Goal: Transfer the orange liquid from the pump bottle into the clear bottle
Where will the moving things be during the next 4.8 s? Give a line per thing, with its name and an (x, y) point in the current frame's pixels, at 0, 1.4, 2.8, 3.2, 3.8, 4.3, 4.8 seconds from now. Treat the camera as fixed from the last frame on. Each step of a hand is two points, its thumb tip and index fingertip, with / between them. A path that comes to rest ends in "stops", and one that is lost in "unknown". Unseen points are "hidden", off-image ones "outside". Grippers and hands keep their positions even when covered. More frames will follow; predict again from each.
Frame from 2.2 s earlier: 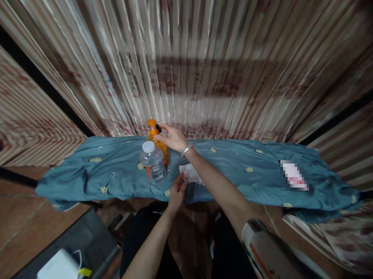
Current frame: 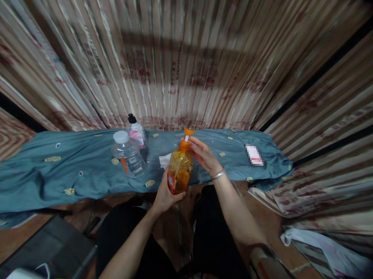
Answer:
orange translucent bottle: (180, 170) (167, 160) (171, 162) (173, 163) (173, 161) (165, 158) (165, 154)
orange pump head with tube: (186, 138) (167, 128) (177, 129) (196, 115) (215, 107) (227, 114) (197, 145)
left hand: (185, 191)/(171, 166) (177, 179)/(156, 158) (178, 182)/(160, 159) (176, 182)/(159, 160) (175, 181)/(158, 159) (174, 176)/(155, 158) (176, 172)/(156, 154)
right hand: (193, 142)/(186, 139) (186, 142)/(179, 140) (171, 139)/(175, 138) (189, 121)/(189, 120) (208, 108)/(207, 112) (220, 114)/(224, 111) (197, 147)/(193, 142)

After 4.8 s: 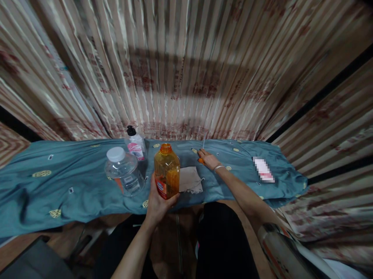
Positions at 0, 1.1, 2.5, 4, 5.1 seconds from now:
orange translucent bottle: (167, 171) (187, 161) (185, 164) stops
large clear bottle with orange and silver label: (124, 173) (124, 173) (124, 170) (177, 218) (165, 195)
white bottle cap: (115, 154) (115, 154) (115, 153) (215, 188) (212, 183)
left hand: (178, 192)/(156, 170) (175, 198)/(158, 177) (140, 175)/(120, 167) (187, 239)/(175, 211) (175, 210)/(164, 192)
right hand: (201, 159)/(197, 154) (180, 174)/(188, 165) (105, 156)/(122, 151) (214, 191)/(213, 184) (157, 211)/(178, 170)

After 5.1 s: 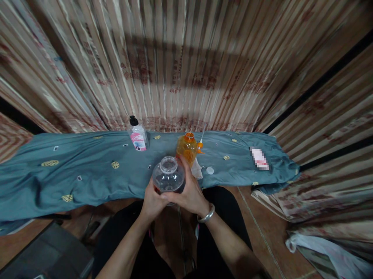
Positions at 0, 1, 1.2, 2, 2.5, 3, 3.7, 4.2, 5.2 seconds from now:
large clear bottle with orange and silver label: (168, 177) (162, 166) (160, 163) (148, 162) (149, 163) (147, 163) (149, 158) (150, 158) hidden
left hand: (178, 191)/(167, 177) (151, 179)/(163, 177) (145, 175)/(159, 170) (125, 176)/(135, 172) (126, 173)/(134, 172) (121, 173)/(126, 170) (127, 168)/(127, 160) (134, 176)/(127, 161) unknown
right hand: (163, 189)/(180, 155) (150, 167)/(169, 138) (180, 165)/(193, 135) (181, 164)/(188, 149) (183, 164)/(189, 147) (183, 164)/(192, 147) stops

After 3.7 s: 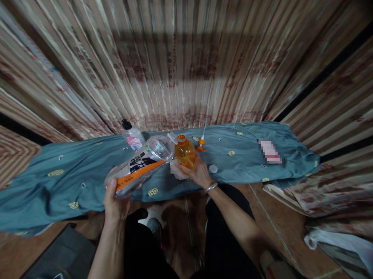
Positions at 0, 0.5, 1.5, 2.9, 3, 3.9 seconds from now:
left hand: (117, 179)/(120, 169) (126, 185)/(121, 169) unknown

